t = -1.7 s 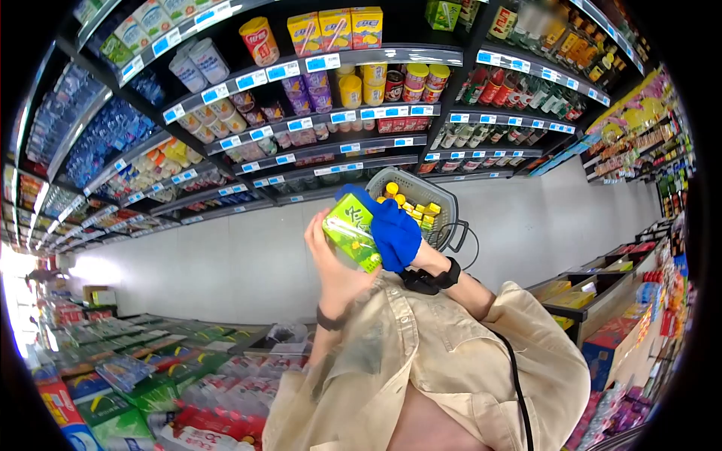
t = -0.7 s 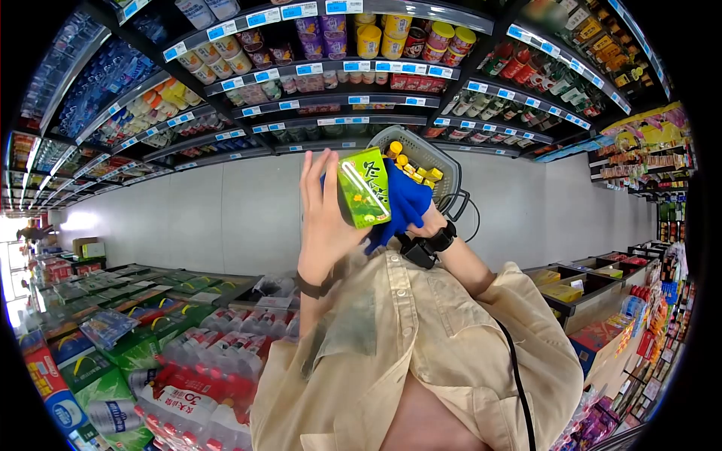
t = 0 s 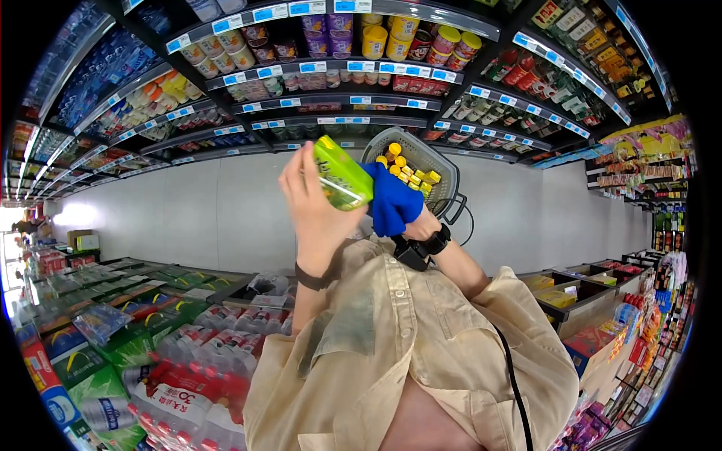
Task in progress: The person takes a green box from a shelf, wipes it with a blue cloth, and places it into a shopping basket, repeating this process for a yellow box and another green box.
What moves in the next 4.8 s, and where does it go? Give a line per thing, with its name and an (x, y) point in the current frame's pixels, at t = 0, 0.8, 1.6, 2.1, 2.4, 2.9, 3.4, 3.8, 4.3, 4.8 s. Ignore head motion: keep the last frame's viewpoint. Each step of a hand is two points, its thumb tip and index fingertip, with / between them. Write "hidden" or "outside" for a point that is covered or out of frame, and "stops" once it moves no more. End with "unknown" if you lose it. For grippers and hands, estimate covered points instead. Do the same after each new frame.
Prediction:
green drink carton: (342, 174) (302, 213) (336, 196) (310, 194) (318, 192) (316, 187) (315, 187) (321, 187) (339, 186) (350, 189)
blue cloth: (393, 201) (357, 213) (386, 193) (368, 205) (365, 184) (367, 188) (380, 213) (398, 207) (400, 209) (398, 197)
left hand: (358, 194)/(311, 144) (321, 241)/(262, 178) (369, 221)/(286, 167) (336, 234)/(283, 167) (332, 232)/(297, 164) (331, 224)/(294, 163) (331, 216)/(288, 163) (328, 218)/(286, 163) (372, 217)/(293, 157) (381, 213)/(313, 155)
right hand: (379, 186)/(359, 171) (346, 189)/(313, 191) (355, 186)/(337, 151) (354, 237)/(337, 206) (352, 212)/(336, 181) (354, 222)/(344, 184) (376, 241)/(373, 223) (375, 230)/(384, 233) (376, 233)/(382, 234) (376, 220)/(383, 232)

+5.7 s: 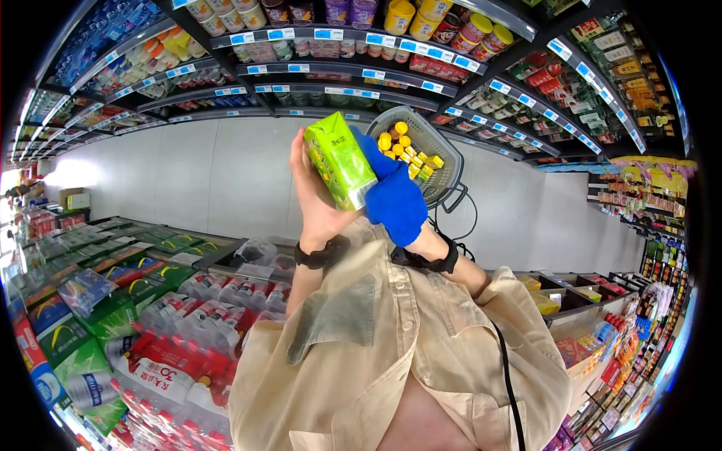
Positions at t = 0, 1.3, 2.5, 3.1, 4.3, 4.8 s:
green drink carton: (340, 162) (337, 209) (377, 210) (345, 178) (526, 143) (523, 172)
blue cloth: (394, 196) (392, 202) (393, 172) (422, 176) (506, 178) (538, 199)
left hand: (374, 193)/(301, 129) (360, 216)/(329, 174) (383, 192)/(376, 164) (340, 152)/(344, 137) (531, 146)/(525, 104) (523, 179)/(517, 134)
right hand: (363, 194)/(353, 145) (378, 198)/(366, 180) (382, 189)/(374, 179) (416, 175)/(411, 159) (501, 161)/(492, 139) (537, 184)/(530, 173)

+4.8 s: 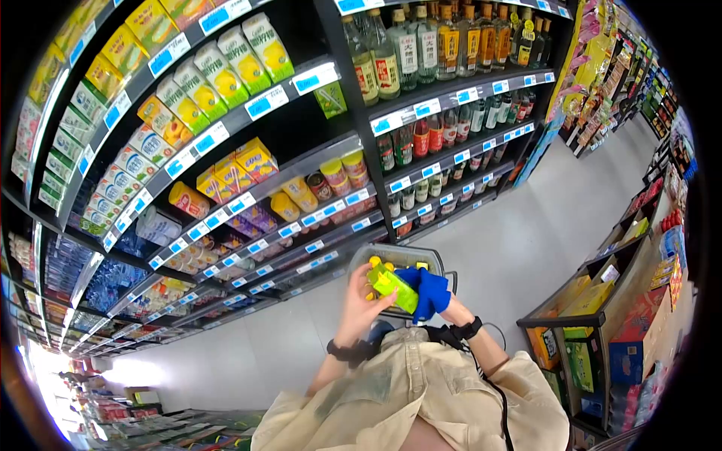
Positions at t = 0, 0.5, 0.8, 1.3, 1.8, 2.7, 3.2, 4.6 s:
green drink carton: (394, 288) (311, 155) (312, 118) (333, 115) (336, 117) (337, 103) (335, 105) hidden
blue cloth: (429, 292) (441, 286) (442, 288) (442, 287) (427, 285) (426, 276) (442, 271) (476, 314)
left hand: (394, 295)/(372, 262) (318, 161)/(292, 151) (326, 121)/(291, 121) (346, 119)/(307, 113) (334, 124)/(321, 102) (334, 107)/(324, 89) (334, 117)/(322, 93) (413, 289)/(414, 284)
right hand: (416, 284)/(408, 278) (438, 284)/(430, 281) (446, 286)/(435, 285) (442, 282)/(431, 279) (423, 274)/(411, 278) (427, 273)/(421, 275) (448, 270)/(444, 271) (491, 316)/(482, 315)

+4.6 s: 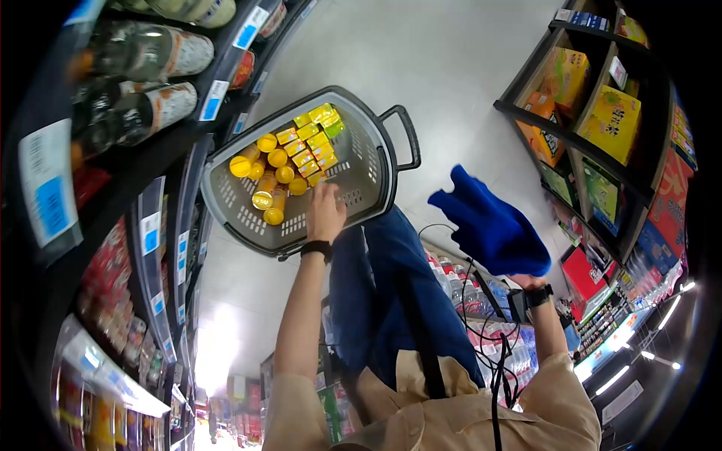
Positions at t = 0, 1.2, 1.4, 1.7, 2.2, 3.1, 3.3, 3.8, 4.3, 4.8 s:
green drink carton: (334, 129) (341, 132) (344, 137) (337, 195) (305, 387) outside outside outside outside outside
blue cloth: (493, 227) (460, 251) (461, 267) (483, 304) (584, 404) outside outside outside outside outside
left hand: (341, 202)/(336, 189) (339, 143)/(335, 129) (344, 147)/(337, 136) (336, 205)/(322, 191) (283, 381)/(270, 370) outside outside outside unknown
right hand: (525, 238)/(503, 225) (483, 253)/(475, 245) (487, 267)/(481, 254) (512, 313)/(514, 284) (563, 418)/(591, 405) outside outside outside unknown

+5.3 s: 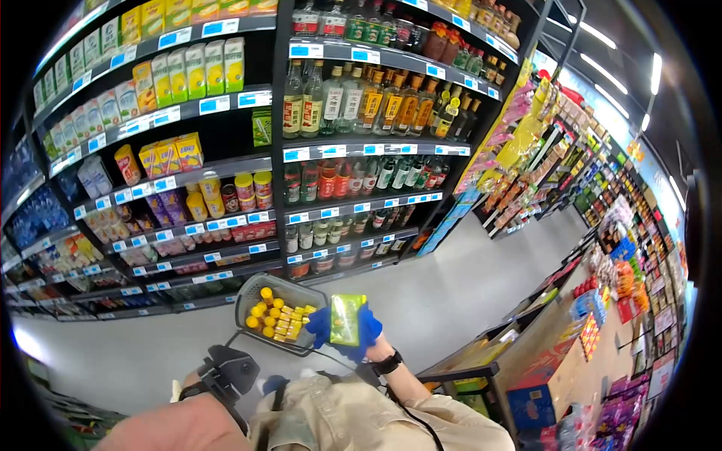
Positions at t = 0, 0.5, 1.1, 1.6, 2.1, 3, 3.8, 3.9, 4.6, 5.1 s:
green drink carton: (346, 319) (322, 332) (299, 330) (295, 326) (298, 333) (303, 338) (303, 320) (305, 328) (288, 296) (300, 320)
blue cloth: (363, 333) (338, 339) (317, 343) (308, 349) (310, 339) (314, 346) (313, 340) (311, 341) (309, 337) (320, 325)
right hand: (366, 303)/(330, 309) (329, 324)/(317, 321) (305, 326)/(293, 324) (297, 331)/(284, 332) (305, 319)/(289, 320) (308, 325)/(294, 321) (307, 323)/(302, 330) (306, 323)/(296, 325) (312, 319)/(298, 323) (310, 316)/(303, 304)

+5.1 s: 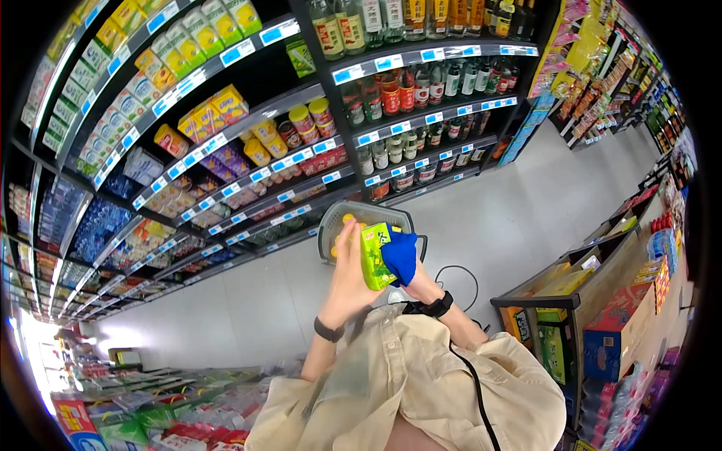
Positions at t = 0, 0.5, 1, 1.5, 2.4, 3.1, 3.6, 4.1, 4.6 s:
green drink carton: (377, 256) (347, 251) (356, 272) (314, 267) (386, 287) (375, 280) (379, 282) (343, 252) (356, 263)
blue cloth: (400, 256) (393, 261) (391, 267) (374, 285) (393, 260) (397, 270) (392, 256) (388, 269) (393, 266)
left hand: (388, 277)/(357, 223) (368, 266)/(312, 231) (376, 290)/(325, 246) (338, 281)/(280, 249) (396, 306)/(379, 257) (389, 298)/(358, 253) (392, 301)/(381, 251) (369, 265)/(310, 235) (380, 275)/(345, 247)
right hand: (389, 247)/(381, 233) (377, 259)/(365, 235) (369, 259)/(356, 241) (365, 284)/(348, 285) (386, 251)/(365, 252) (382, 255)/(367, 254) (381, 253)/(373, 242) (377, 263)/(365, 257) (388, 242)/(363, 243)

